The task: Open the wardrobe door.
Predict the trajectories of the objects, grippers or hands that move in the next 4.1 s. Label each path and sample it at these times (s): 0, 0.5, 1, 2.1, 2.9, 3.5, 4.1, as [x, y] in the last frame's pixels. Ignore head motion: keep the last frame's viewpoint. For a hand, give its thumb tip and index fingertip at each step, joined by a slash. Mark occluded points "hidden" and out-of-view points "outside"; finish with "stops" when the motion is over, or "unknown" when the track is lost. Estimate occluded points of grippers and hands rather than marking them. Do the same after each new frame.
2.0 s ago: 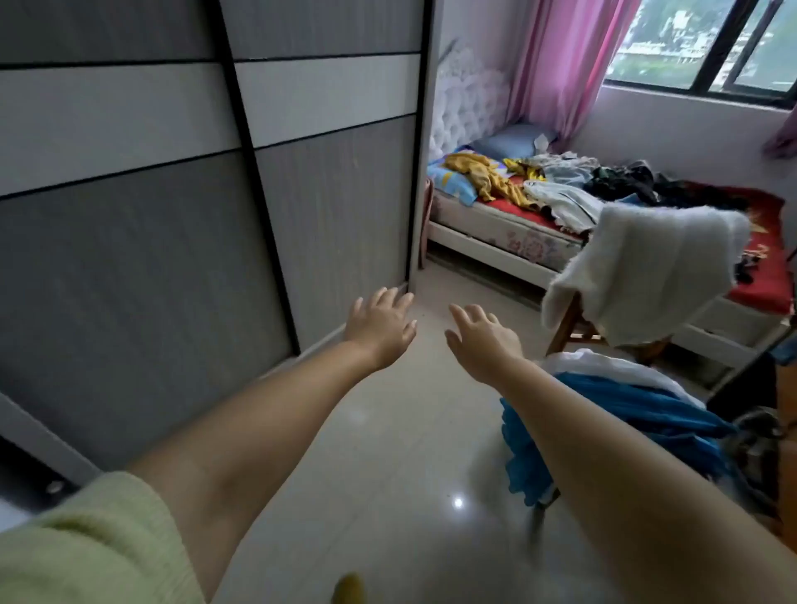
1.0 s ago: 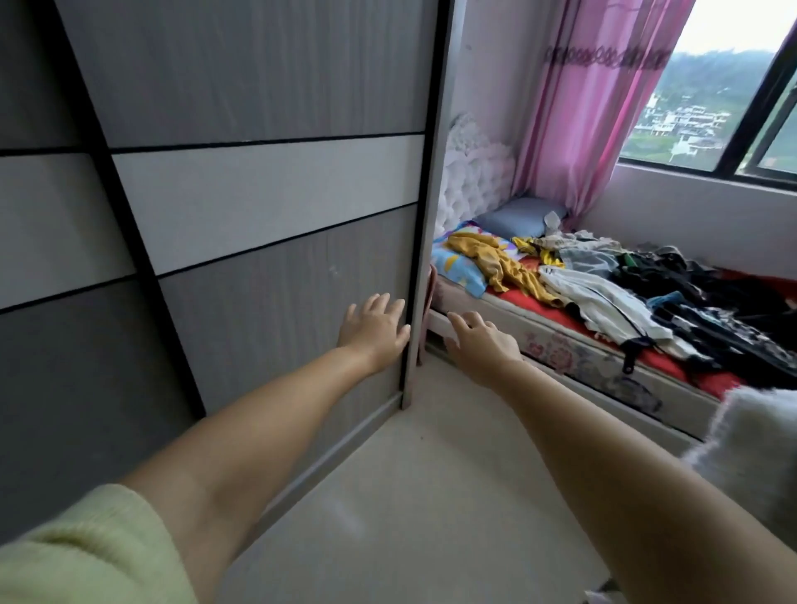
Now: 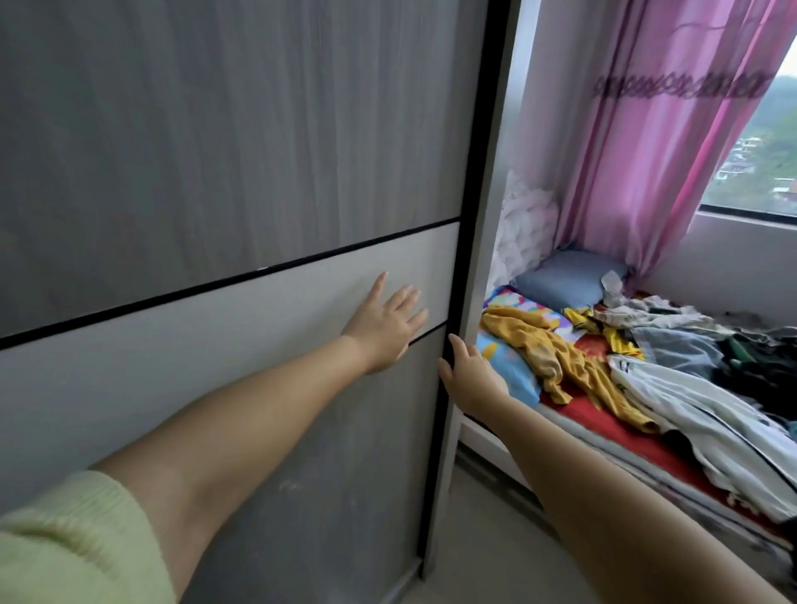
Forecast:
grey sliding wardrobe door: [243, 330] [255, 332] [243, 345] outside hidden hidden hidden
left hand: [409, 332]/[423, 300] [413, 295]/[430, 258] [410, 298]/[427, 260] [235, 368]/[253, 314] outside outside outside
right hand: [440, 357]/[451, 332] [428, 294]/[449, 284] [425, 293]/[446, 280] [328, 349]/[353, 324] [7, 509]/[46, 474] outside outside

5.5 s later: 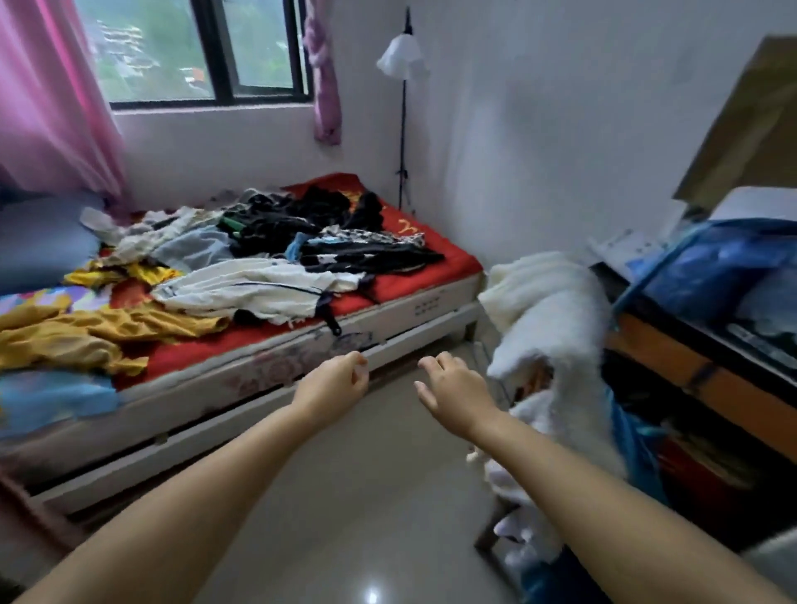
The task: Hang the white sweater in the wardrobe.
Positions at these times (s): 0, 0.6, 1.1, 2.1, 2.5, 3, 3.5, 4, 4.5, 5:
fluffy white sweater: [554, 342] [554, 342] [574, 355] [341, 344] [70, 431] outside outside outside outside outside
left hand: [364, 366]/[365, 357] [548, 317]/[536, 312] [575, 320]/[563, 326] [290, 320]/[245, 301] [169, 484]/outside outside unknown
right hand: [413, 377]/[420, 359] [577, 310]/[586, 296] [575, 303]/[592, 314] [317, 202]/[327, 220] [81, 254]/[76, 273] outside outside outside outside outside

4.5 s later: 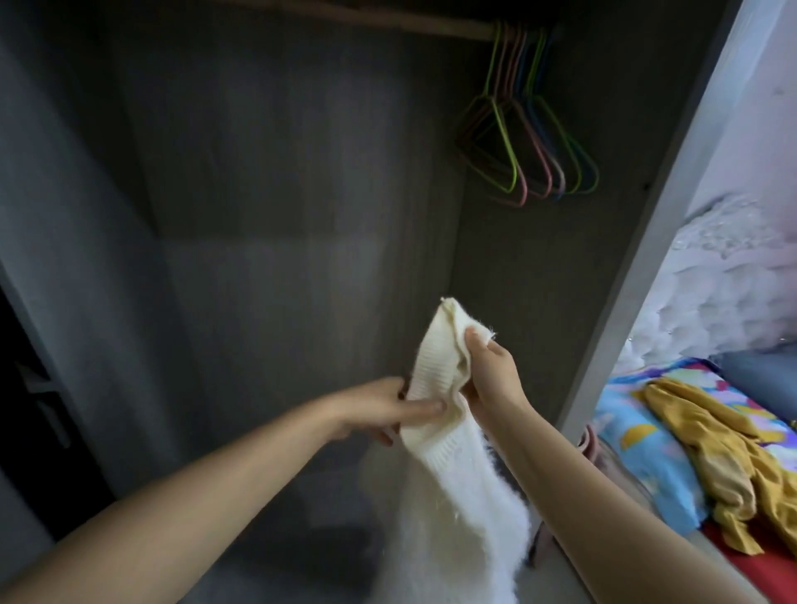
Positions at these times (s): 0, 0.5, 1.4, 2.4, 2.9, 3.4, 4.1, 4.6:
fluffy white sweater: [451, 473] [442, 453] [362, 356] [370, 328] [360, 352] [385, 385] [437, 417] [467, 434]
lime green hanger: [491, 139] [491, 139] [470, 133] [484, 134] [422, 231] [434, 196] [457, 316] [434, 309]
left hand: [449, 406]/[437, 411] [385, 374]/[393, 371] [372, 242]/[373, 242] [367, 234]/[370, 231] [380, 250]/[376, 252] [399, 277]/[399, 284] [365, 278]/[372, 275] [381, 310]/[386, 312]
right hand: [466, 332]/[444, 342] [483, 353]/[472, 358] [489, 139]/[489, 100] [529, 126]/[531, 111] [447, 212]/[449, 218] [488, 198]/[464, 227] [452, 331]/[464, 354] [426, 327]/[427, 333]

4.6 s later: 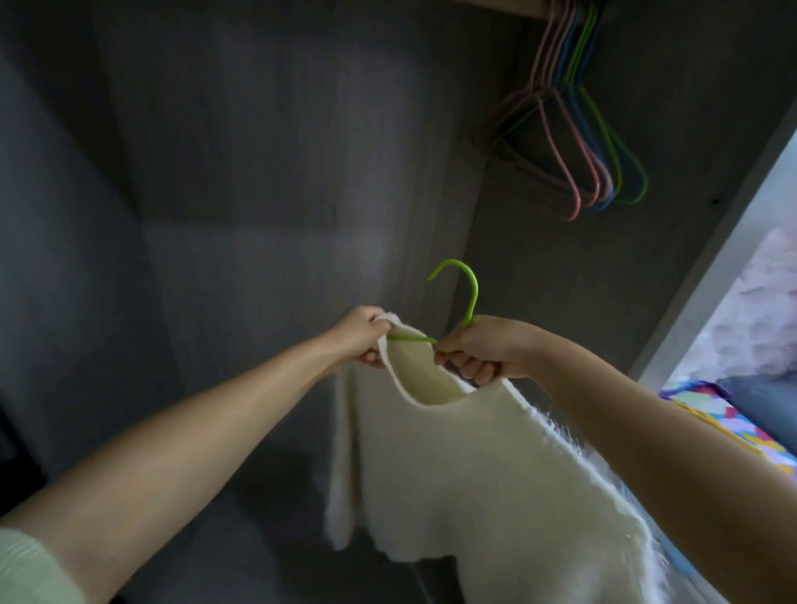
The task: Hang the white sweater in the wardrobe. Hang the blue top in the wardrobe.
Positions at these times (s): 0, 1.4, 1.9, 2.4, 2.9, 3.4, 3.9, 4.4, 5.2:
fluffy white sweater: [479, 479] [63, 210] [43, 237] outside hidden hidden hidden hidden hidden
lime green hanger: [455, 336] outside outside outside hidden hidden hidden hidden hidden
left hand: [385, 325]/[392, 329] outside outside [192, 138]/[186, 102] [460, 388]/[477, 364] outside unknown
right hand: [439, 351]/[442, 360] outside outside [222, 123]/[235, 100] [494, 413]/[508, 383] outside unknown

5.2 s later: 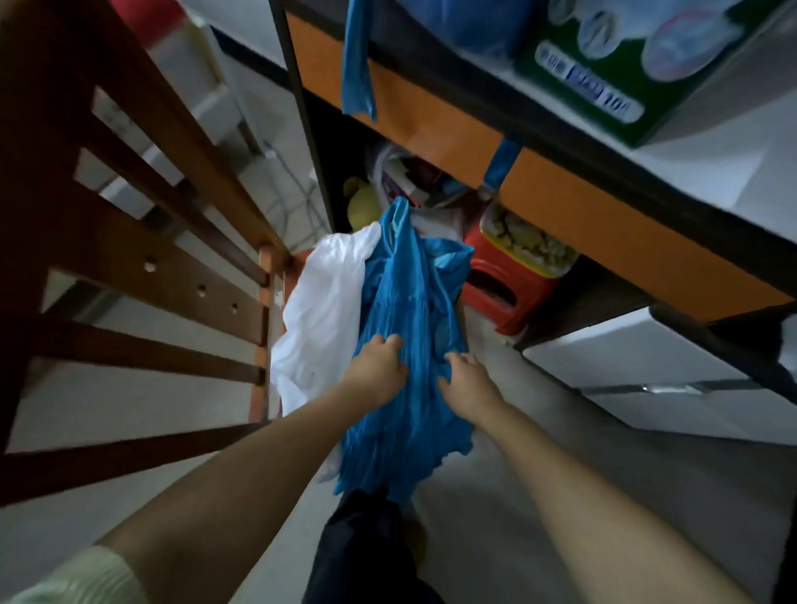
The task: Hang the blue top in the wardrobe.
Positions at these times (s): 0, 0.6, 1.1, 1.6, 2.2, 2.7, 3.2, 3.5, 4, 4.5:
blue sleeveless top: [408, 361] [407, 347] [447, 385] [471, 560] hidden hidden hidden hidden hidden hidden
left hand: [401, 359]/[397, 339] [383, 339]/[384, 339] [445, 342]/[462, 327] [391, 542]/[412, 508] unknown
right hand: [437, 373]/[447, 351] [424, 334]/[426, 338] [511, 332]/[500, 324] outside unknown

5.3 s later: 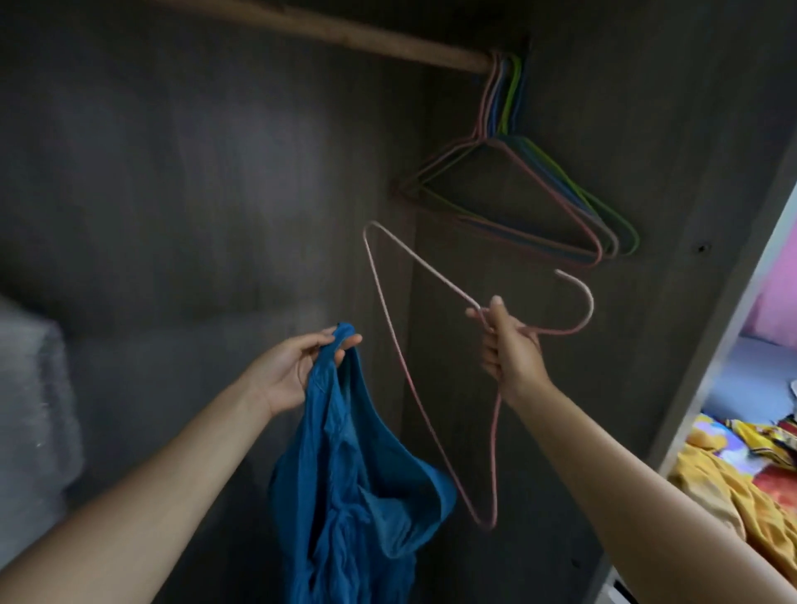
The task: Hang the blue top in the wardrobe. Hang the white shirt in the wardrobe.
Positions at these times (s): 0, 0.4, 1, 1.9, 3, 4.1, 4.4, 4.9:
blue sleeveless top: [349, 486] [362, 527] [381, 543] [428, 565] outside [69, 471] hidden hidden
pink hanger: [448, 355] [473, 277] [453, 465] [438, 442] outside hidden hidden hidden
left hand: [336, 341]/[346, 333] [348, 356]/[359, 351] [292, 370]/[306, 372] [355, 416]/[353, 387] [13, 314]/outside [363, 439]/[376, 390] [566, 602]/[575, 552] unknown
right hand: [492, 301]/[469, 316] [573, 280]/[540, 304] [459, 433]/[448, 461] [435, 403]/[412, 394] outside [415, 446]/[421, 402] outside unknown

